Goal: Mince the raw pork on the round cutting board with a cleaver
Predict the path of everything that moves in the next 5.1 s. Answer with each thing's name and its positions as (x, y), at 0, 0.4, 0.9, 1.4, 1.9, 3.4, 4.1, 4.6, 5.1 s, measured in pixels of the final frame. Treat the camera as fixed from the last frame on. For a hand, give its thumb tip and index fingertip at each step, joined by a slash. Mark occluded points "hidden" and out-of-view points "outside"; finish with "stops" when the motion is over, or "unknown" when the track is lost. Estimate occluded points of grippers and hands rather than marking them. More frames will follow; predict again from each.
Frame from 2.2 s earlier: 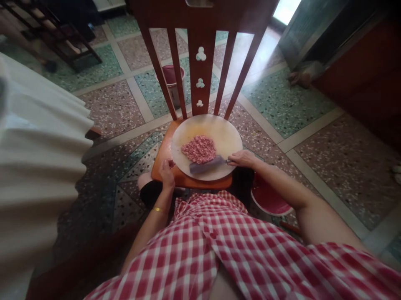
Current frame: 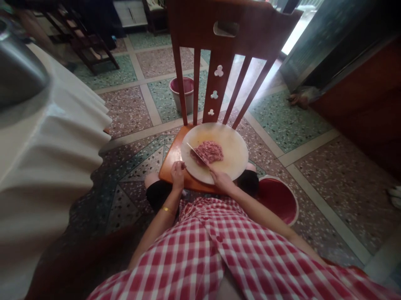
steel cleaver: (197, 155) (193, 165) (215, 147) (224, 143) (232, 151) hidden outside (214, 122) (254, 152)
pile of minced pork: (208, 152) (208, 152) (207, 151) (211, 151) (212, 151) hidden outside stops
left hand: (178, 161)/(183, 163) (175, 161)/(181, 162) (181, 159)/(186, 162) (188, 159)/(191, 161) (202, 151)/(203, 147) unknown
right hand: (212, 171)/(209, 160) (207, 179)/(204, 168) (225, 160)/(224, 154) (237, 163)/(235, 156) (238, 168)/(237, 164) unknown

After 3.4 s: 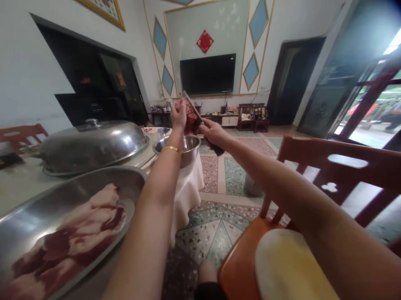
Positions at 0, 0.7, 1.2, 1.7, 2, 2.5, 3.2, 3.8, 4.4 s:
steel cleaver: (193, 111) (197, 118) (331, 246) outside outside (295, 255) (314, 282) (290, 224) (200, 116)
pile of minced pork: (190, 119) (168, 145) stops
right hand: (202, 125)/(200, 121) (206, 128)/(204, 128) (370, 291)/(368, 293) outside outside (318, 285)/(319, 292) outside (310, 259)/(308, 264) (206, 132)/(205, 136)

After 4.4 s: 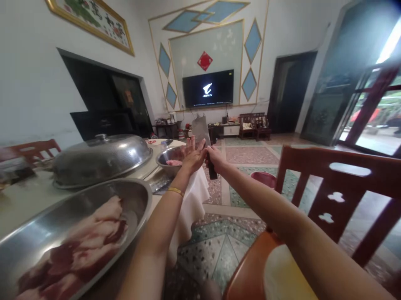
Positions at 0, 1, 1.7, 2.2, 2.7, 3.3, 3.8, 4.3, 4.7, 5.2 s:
steel cleaver: (201, 132) (191, 134) (192, 140) (192, 144) (189, 140) (193, 143) (193, 143) (188, 136) (182, 148) (187, 145)
left hand: (207, 151)/(203, 140) (198, 153)/(195, 141) (185, 148)/(185, 137) (185, 153)/(185, 139) (173, 153)/(169, 142) (190, 148)/(195, 137) (186, 151)/(186, 141) (173, 140)/(182, 146) (160, 141)/(179, 145) (154, 140)/(174, 142)

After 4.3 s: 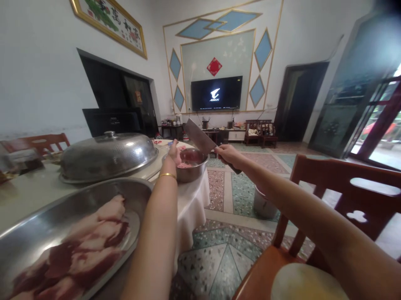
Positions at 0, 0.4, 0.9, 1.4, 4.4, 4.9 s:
steel cleaver: (199, 137) (192, 150) (197, 147) (193, 146) hidden hidden
left hand: (183, 141)/(191, 147) (170, 141)/(188, 146) (163, 139)/(183, 143) (175, 135)/(174, 134) unknown
right hand: (216, 149)/(216, 155) (206, 160)/(206, 165) (208, 155)/(210, 161) (210, 156)/(211, 158) unknown

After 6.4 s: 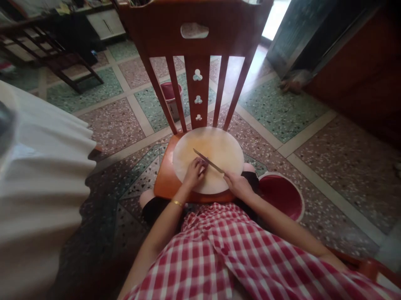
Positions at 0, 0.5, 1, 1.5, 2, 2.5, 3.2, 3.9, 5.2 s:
steel cleaver: (208, 161) (208, 160) (188, 148) (206, 156) (188, 153) (196, 154) (208, 157) (205, 158) (188, 154)
right hand: (224, 178)/(222, 170) (222, 171)/(224, 172) (202, 159)/(202, 157) (222, 169)/(222, 170) (204, 163)/(203, 159) unknown

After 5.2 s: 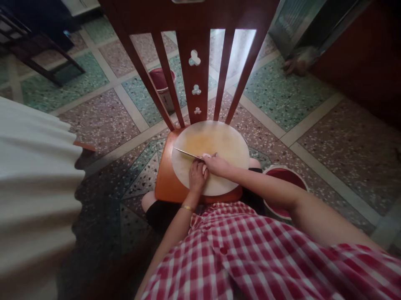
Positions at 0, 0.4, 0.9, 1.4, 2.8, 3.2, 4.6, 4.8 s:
steel cleaver: (189, 154) (213, 152) (212, 166) (214, 163) (202, 161) (181, 152) (220, 168) (215, 168)
left hand: (206, 170)/(204, 162) (205, 175)/(203, 165) (205, 175)/(204, 168) (206, 176)/(203, 167) (206, 174)/(203, 164) (207, 175)/(203, 165) (203, 174)/(203, 168) (201, 173)/(197, 170)
right hand: (208, 164)/(204, 160) (229, 165)/(229, 164) (231, 180)/(229, 178) (230, 176)/(229, 174) (224, 175)/(221, 170) (200, 163)/(197, 160) (236, 184)/(236, 185) (233, 186)/(233, 187)

